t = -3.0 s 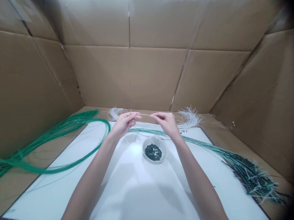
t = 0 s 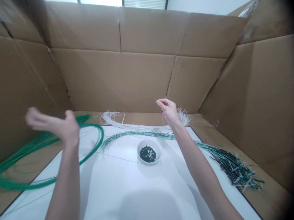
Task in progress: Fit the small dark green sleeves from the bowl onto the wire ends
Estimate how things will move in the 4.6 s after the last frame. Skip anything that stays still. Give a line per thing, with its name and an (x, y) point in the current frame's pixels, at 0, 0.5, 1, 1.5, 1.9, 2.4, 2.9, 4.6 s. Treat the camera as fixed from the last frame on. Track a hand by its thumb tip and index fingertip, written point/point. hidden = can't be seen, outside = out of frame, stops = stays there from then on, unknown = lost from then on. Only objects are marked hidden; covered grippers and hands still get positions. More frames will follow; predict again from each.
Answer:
thin pale wire: (163, 130) (169, 126) (198, 114) (187, 111) (178, 110) (192, 120) (191, 117) (142, 113)
left hand: (84, 110)/(82, 103) (148, 128)/(150, 130) (144, 124)/(144, 127) (161, 120)/(161, 113) (155, 109)/(155, 110) (121, 112)/(122, 112) unknown
right hand: (157, 102)/(157, 102) (150, 92)/(151, 93) (195, 65)/(191, 68) (171, 78)/(174, 77) (166, 78)/(168, 78) (198, 70)/(200, 72) (199, 77)/(202, 77) (212, 97)/(220, 98)

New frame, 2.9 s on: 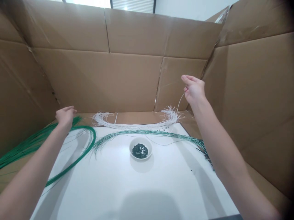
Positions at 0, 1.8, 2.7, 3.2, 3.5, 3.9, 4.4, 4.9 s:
thin pale wire: (177, 113) (131, 112) (147, 121) (147, 123) (144, 120) (144, 117) stops
right hand: (181, 77)/(183, 77) (193, 95)/(200, 96) (145, 117)/(145, 117) (146, 115)/(147, 116) (145, 118)/(144, 117) (148, 116)/(147, 115) (152, 112)/(152, 111) (148, 114)/(147, 113)

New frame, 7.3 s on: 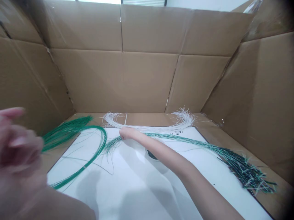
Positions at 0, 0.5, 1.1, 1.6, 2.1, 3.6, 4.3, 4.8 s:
thin pale wire: (110, 173) (125, 176) (138, 171) (135, 181) (137, 180) (138, 178) (138, 175) (139, 173)
right hand: (127, 138)/(124, 139) (130, 132)/(126, 130) (152, 159)/(148, 150) (147, 151)/(144, 151) (151, 145)/(148, 147) (156, 134)/(156, 135) (158, 132)/(155, 128) (159, 131)/(157, 129)

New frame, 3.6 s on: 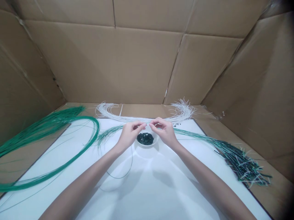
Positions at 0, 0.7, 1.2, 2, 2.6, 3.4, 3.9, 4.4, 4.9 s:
thin pale wire: (128, 172) (128, 169) (128, 168) (128, 168) (128, 166) (128, 166) (131, 170) stops
small dark green sleeve: (149, 124) (150, 120) (150, 122) (150, 123) (149, 123) (149, 123) (144, 121) stops
left hand: (146, 125)/(148, 128) (143, 121)/(144, 122) (144, 123)/(145, 123) (145, 123)/(146, 124) (144, 124)/(147, 125) (145, 126)/(148, 128) (142, 122)/(143, 124) (143, 124)/(143, 128) (142, 124)/(143, 128)
right hand: (151, 125)/(151, 126) (153, 123)/(150, 119) (154, 122)/(152, 120) (153, 124)/(151, 121) (152, 124)/(150, 121) (151, 125)/(150, 123) (148, 142)/(143, 137) (150, 141)/(148, 143) (150, 141)/(148, 144)

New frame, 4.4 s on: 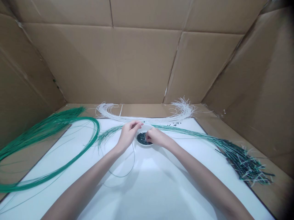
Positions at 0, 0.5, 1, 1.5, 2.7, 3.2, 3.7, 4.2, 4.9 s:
thin pale wire: (131, 170) (131, 171) (131, 168) (131, 166) (130, 163) stops
small dark green sleeve: (144, 122) (144, 122) (145, 120) (149, 122) (149, 122) (150, 123) (150, 123) (150, 123) (141, 120)
small dark green sleeve: hidden hidden (150, 122) (153, 123) (153, 122) (153, 122) (152, 122) (153, 123) (143, 120)
right hand: (151, 140)/(148, 143) (150, 140)/(148, 144) (153, 125)/(151, 121) (154, 126)/(155, 122) (154, 124)/(153, 119) (155, 124)/(154, 115) (155, 125)/(154, 116) (155, 124)/(155, 115) (148, 144)/(142, 139)

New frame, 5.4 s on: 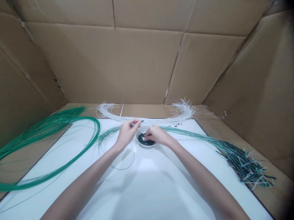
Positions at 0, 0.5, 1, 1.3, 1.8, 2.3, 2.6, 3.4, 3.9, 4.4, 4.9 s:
small dark green sleeve: (142, 121) (142, 119) (146, 121) stops
small dark green sleeve: (143, 121) (144, 119) (148, 121) stops
left hand: (141, 122)/(142, 124) (141, 121)/(142, 121) (145, 123)/(146, 124) (145, 124)/(147, 124) (145, 124)/(147, 124) (145, 125)/(147, 123) stops
right hand: (147, 139)/(145, 140) (154, 122)/(151, 120) (155, 122)/(153, 121) (155, 123)/(155, 121) (155, 124)/(154, 122) (155, 123)/(154, 121) (156, 123)/(155, 121) (156, 120)/(153, 119) stops

